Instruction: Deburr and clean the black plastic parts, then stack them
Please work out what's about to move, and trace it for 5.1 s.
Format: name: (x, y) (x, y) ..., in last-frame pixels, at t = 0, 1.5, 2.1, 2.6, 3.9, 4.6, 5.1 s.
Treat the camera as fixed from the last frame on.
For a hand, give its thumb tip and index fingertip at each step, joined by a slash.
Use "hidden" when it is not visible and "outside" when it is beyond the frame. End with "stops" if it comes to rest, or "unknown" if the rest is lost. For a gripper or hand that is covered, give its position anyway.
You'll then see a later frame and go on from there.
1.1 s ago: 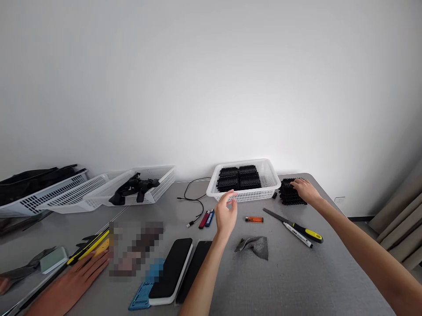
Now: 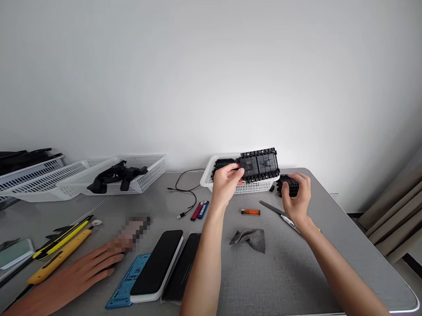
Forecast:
black plastic plate with notched edges: (258, 165) (256, 167) (257, 166) (254, 164) (271, 169) (266, 167) (258, 169)
orange lighter: (251, 212) (286, 164) (286, 164) hidden (254, 188) (262, 181) (278, 174)
left hand: (245, 169)/(242, 166) (243, 168)/(242, 165) (246, 176)/(247, 168) (242, 174)/(243, 166) (248, 180)/(255, 174) (249, 179)/(250, 172) (246, 177)/(242, 169)
right hand: (286, 184)/(287, 176) (271, 164)/(277, 171) (273, 162)/(276, 169) unknown

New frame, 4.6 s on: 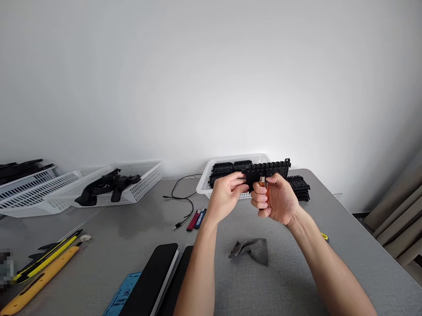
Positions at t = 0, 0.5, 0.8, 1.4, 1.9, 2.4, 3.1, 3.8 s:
black plastic plate with notched edges: (267, 171) (259, 173) (258, 172) (270, 172) (265, 170) (257, 170) (261, 178) (256, 177)
orange lighter: (262, 187) (280, 179) (282, 179) (256, 194) (265, 185) (287, 175) (289, 171) (282, 174)
left hand: (249, 185)/(249, 177) (245, 183)/(241, 174) (245, 183)/(241, 174) (247, 186)/(253, 180) (248, 184)/(247, 176) (245, 182)/(243, 174) (249, 180)/(247, 170) (247, 184)/(244, 174)
right hand: (265, 180)/(268, 190) (282, 172)/(284, 182) (283, 168)/(283, 184) (256, 183)/(258, 196) (267, 178)/(269, 188) (288, 165)/(288, 179) (271, 166)/(280, 179) (276, 170)/(277, 181)

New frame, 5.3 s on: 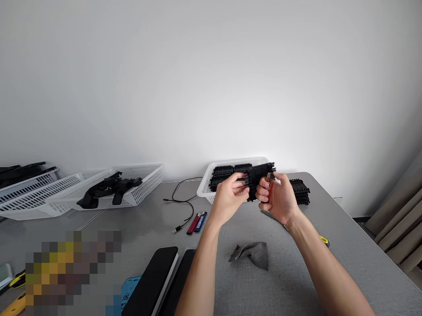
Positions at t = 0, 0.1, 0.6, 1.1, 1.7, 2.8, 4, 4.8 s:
black plastic plate with notched edges: (258, 176) (253, 176) (245, 169) (256, 177) (253, 176) (263, 177) (269, 178) (258, 178)
orange lighter: (268, 183) (271, 183) (279, 177) (289, 174) (272, 182) (261, 191) (258, 196) (270, 185)
left hand: (250, 189)/(250, 178) (247, 186)/(245, 176) (245, 184)/(237, 173) (241, 181)/(241, 178) (241, 184)/(238, 181) (247, 186)/(245, 184) (250, 188)/(250, 184) (244, 185)/(241, 181)
right hand: (270, 173)/(269, 187) (272, 170)/(270, 186) (264, 174)/(268, 179) (273, 170)/(279, 180) (272, 175)/(272, 191) (261, 185)/(263, 195) (256, 186)/(259, 199) (271, 177)/(272, 188)

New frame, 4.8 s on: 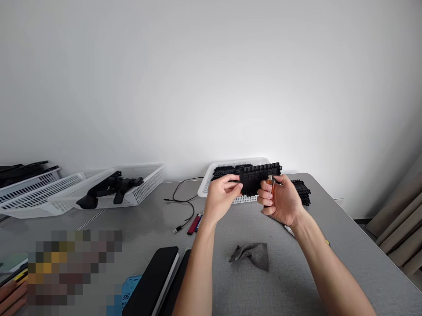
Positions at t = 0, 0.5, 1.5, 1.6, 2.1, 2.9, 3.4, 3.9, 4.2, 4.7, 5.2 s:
black plastic plate with notched edges: (258, 178) (250, 172) (256, 185) (253, 184) (260, 180) (250, 177) (246, 173) (258, 169) (252, 170) (256, 169) (266, 175)
orange lighter: (271, 185) (284, 175) (286, 176) (273, 184) (257, 188) (272, 183) (275, 181) (290, 173) (283, 172) (265, 194) (261, 197)
left hand: (244, 185)/(242, 182) (243, 185)/(230, 175) (246, 186)/(245, 177) (247, 186)/(246, 177) (251, 189)/(252, 178) (242, 180)/(240, 173) (239, 179)/(236, 173) (234, 171)/(243, 173) (244, 178)/(236, 171) (246, 180)/(239, 171) (250, 188)/(248, 175)
right hand: (272, 177)/(273, 189) (268, 171)/(273, 169) (276, 172)/(274, 185) (270, 177)/(269, 190) (259, 186)/(262, 195) (271, 170)/(271, 185) (268, 174)/(270, 179) (272, 172)/(284, 176) (271, 171)/(279, 179) (258, 185)/(261, 197) (257, 191)/(259, 200)

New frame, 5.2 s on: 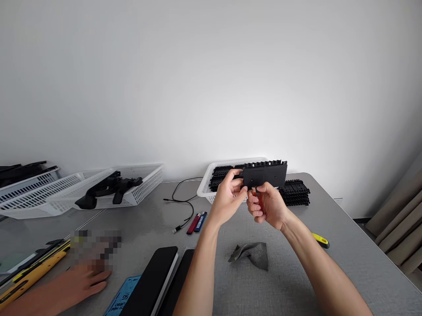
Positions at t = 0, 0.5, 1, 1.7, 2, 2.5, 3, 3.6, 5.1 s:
black plastic plate with notched edges: (264, 175) (256, 172) (253, 172) (235, 164) (237, 163) (238, 166) (246, 173) (249, 179) (246, 178)
orange lighter: (256, 196) (262, 190) (266, 187) (269, 180) (265, 201) (257, 221) stops
metal file with yellow-black handle: (315, 237) (315, 237) (315, 237) (315, 237) (315, 237) (315, 237) (291, 228) (305, 214) (276, 165)
left hand: (249, 188)/(247, 174) (244, 183)/(239, 173) (241, 182)/(234, 172) (229, 176)/(220, 170) (231, 177)/(220, 170) (232, 178)/(222, 171) (237, 181)/(228, 179) (228, 187)/(230, 192) (238, 179)/(231, 172)
right hand: (256, 191)/(258, 199) (262, 180)/(265, 195) (265, 182)/(268, 191) (271, 178)/(271, 187) (267, 201)/(268, 203) (262, 219)/(261, 213) (304, 232)/(302, 232) (310, 215)/(310, 225) (279, 168)/(284, 178)

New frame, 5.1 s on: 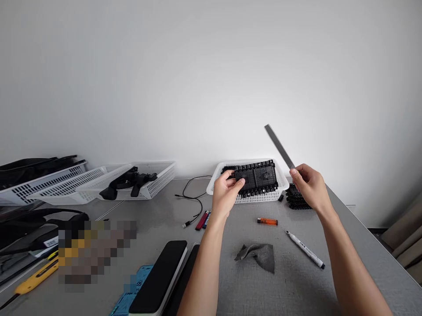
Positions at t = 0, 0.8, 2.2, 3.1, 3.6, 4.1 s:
metal file with yellow-black handle: (291, 166) (280, 179) (287, 176) (292, 175) (288, 177) (287, 176)
right hand: (290, 170)/(294, 180) (279, 177)/(299, 188) (283, 175)/(301, 187) (286, 172)/(302, 186) (284, 173)/(299, 187) (285, 175)/(303, 187)

